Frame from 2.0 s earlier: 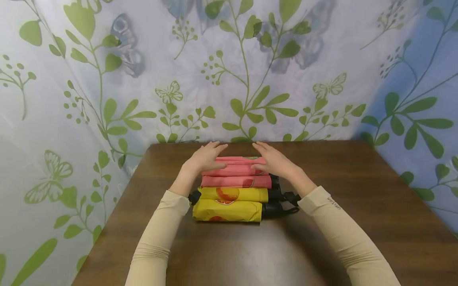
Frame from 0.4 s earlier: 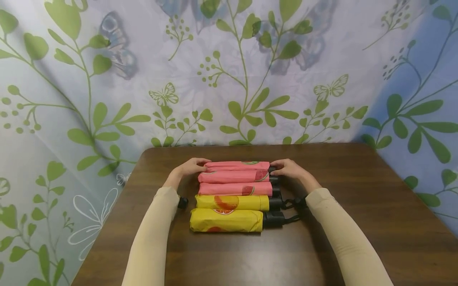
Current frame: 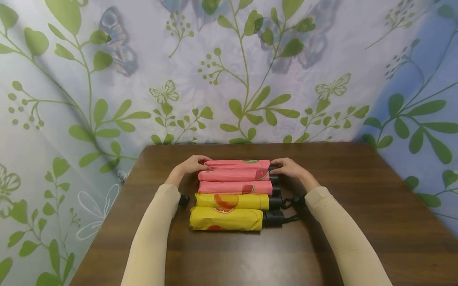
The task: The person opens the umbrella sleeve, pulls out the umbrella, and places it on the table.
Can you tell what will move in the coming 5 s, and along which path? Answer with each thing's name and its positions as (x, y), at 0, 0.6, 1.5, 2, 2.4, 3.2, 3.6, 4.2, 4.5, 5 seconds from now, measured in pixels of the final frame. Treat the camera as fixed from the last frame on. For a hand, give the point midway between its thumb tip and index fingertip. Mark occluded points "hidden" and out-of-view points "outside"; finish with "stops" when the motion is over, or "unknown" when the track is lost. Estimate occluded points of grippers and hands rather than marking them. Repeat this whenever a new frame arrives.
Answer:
pink watermelon umbrella sleeve: (238, 164) (237, 155) (234, 144) (234, 144) (233, 143) (232, 146) (231, 147) (228, 150) (227, 154) (227, 159)
black folded umbrella with yellow tip: (273, 167) (274, 154) (276, 143) (278, 143) (282, 142) (288, 144) (293, 146) (300, 152) (304, 156) (306, 162)
left hand: (214, 166) (212, 153) (208, 144) (211, 143) (208, 146) (207, 148) (206, 147) (201, 150) (201, 152) (203, 156)
right hand: (273, 168) (275, 154) (274, 143) (278, 140) (286, 138) (305, 141) (318, 143) (337, 151) (344, 155) (344, 161)

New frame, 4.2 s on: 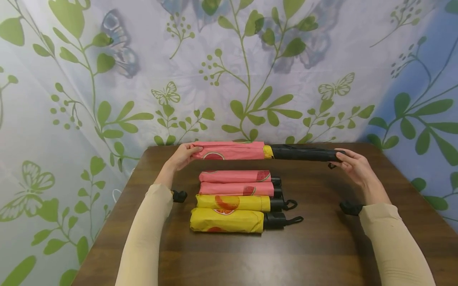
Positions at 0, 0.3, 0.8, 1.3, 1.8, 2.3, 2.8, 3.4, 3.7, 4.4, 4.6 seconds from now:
pink watermelon umbrella sleeve: (229, 151) (229, 156) (230, 163) (234, 164) (236, 163) (235, 164) (237, 171) stops
black folded umbrella with yellow tip: (302, 153) (308, 158) (311, 166) (311, 166) (310, 166) (309, 169) (319, 174) stops
left hand: (202, 151) (202, 153) (204, 157) (210, 160) (213, 160) (213, 161) (211, 157) (215, 171) (215, 173) stops
right hand: (340, 153) (348, 156) (348, 163) (345, 165) (344, 166) (345, 167) (340, 159) (290, 162) (281, 172) (277, 179) (277, 179)

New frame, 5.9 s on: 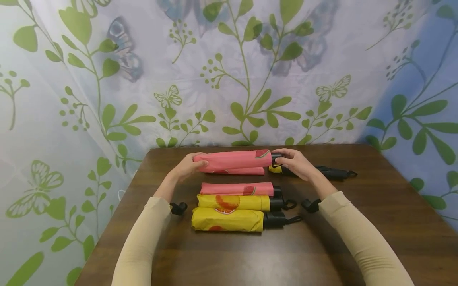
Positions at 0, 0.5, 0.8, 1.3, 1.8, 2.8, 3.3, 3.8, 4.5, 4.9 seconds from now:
pink watermelon umbrella sleeve: (233, 160) (235, 162) (236, 160) (232, 160) (229, 161) (229, 164) (228, 166) (230, 173) (231, 174) (233, 176)
black folded umbrella with pink tip: (277, 158) (282, 159) (282, 157) (286, 158) (290, 159) (300, 165) (306, 169) (312, 174) (313, 179) (313, 181)
left hand: (213, 160) (217, 162) (215, 161) (212, 160) (207, 164) (201, 166) (202, 166) (206, 167) (209, 171) (208, 171)
right hand: (277, 156) (278, 158) (280, 155) (290, 154) (301, 156) (325, 162) (338, 168) (349, 174) (349, 179) (350, 181)

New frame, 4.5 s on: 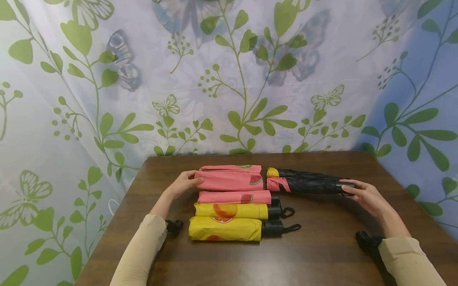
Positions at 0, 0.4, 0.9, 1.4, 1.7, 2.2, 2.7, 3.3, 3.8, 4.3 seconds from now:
pink watermelon umbrella sleeve: (235, 197) (235, 197) (235, 197) (235, 197) (235, 197) (235, 197) (235, 196) (235, 194) (236, 183) (237, 179)
black folded umbrella with yellow-streaked tip: (276, 200) (276, 200) (276, 200) (276, 200) (276, 200) (276, 200) (276, 200) (276, 197) (280, 182) (282, 175)
left hand: (206, 178) (206, 178) (199, 172) (212, 189) (213, 194) (215, 197) (216, 199) (216, 194) (215, 180) (215, 177)
right hand: (345, 185) (347, 187) (348, 189) (347, 189) (346, 189) (327, 174) (284, 187) (275, 198) (279, 181) (280, 175)

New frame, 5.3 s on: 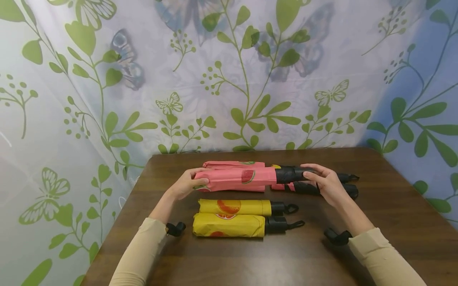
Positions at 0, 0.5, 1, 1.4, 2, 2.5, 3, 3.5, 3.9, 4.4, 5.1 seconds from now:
pink watermelon umbrella sleeve: (235, 178) (230, 180) (226, 184) (226, 188) (228, 191) (226, 201) stops
black folded umbrella with yellow-streaked tip: (294, 174) (302, 178) (309, 185) (311, 190) (313, 195) (313, 199) (316, 202) stops
left hand: (213, 177) (209, 179) (207, 180) (209, 182) (210, 185) (203, 175) (213, 193) (217, 202) (215, 208) (214, 209) (214, 202)
right hand: (307, 170) (329, 174) (351, 181) (354, 186) (353, 191) (354, 197) (353, 193) (307, 189) (284, 201) (280, 208) (279, 205)

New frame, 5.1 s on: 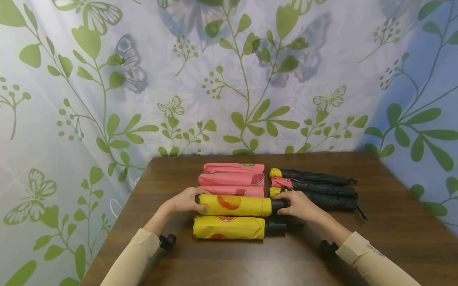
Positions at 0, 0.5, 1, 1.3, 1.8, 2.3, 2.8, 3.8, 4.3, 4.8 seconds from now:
yellow orange-print umbrella sleeve: (235, 205) (235, 187) (238, 186) (239, 185) (237, 185) (234, 189) (227, 193) (225, 201) (227, 206) (227, 207)
black folded umbrella with yellow tip: (279, 205) (281, 183) (285, 183) (288, 182) (294, 181) (302, 186) (306, 192) (317, 202) (316, 207) (314, 209)
left hand: (214, 204) (211, 186) (215, 184) (215, 185) (213, 184) (210, 188) (202, 191) (200, 197) (205, 200) (202, 196)
right hand: (279, 207) (282, 183) (285, 182) (289, 180) (305, 177) (321, 181) (338, 187) (363, 199) (356, 201) (355, 208)

